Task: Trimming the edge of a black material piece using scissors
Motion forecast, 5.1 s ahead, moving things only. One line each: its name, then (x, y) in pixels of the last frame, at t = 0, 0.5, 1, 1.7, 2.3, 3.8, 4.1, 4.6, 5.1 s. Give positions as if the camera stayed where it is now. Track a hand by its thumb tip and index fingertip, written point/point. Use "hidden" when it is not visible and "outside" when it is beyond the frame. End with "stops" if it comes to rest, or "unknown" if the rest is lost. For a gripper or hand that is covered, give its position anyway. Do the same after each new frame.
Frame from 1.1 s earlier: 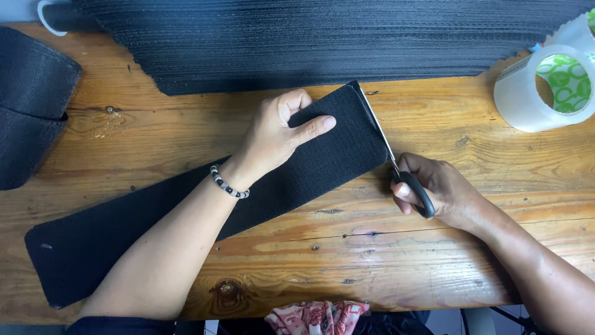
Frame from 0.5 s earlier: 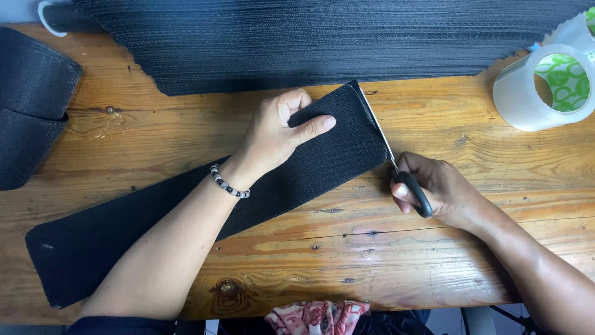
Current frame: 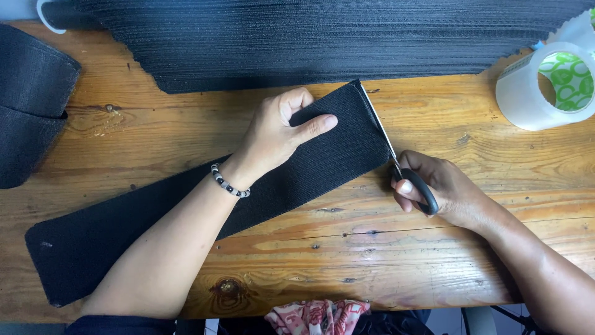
right hand: (388, 182)/(398, 191) (390, 185)/(402, 191) (390, 184)/(401, 190) (397, 184)/(406, 191) stops

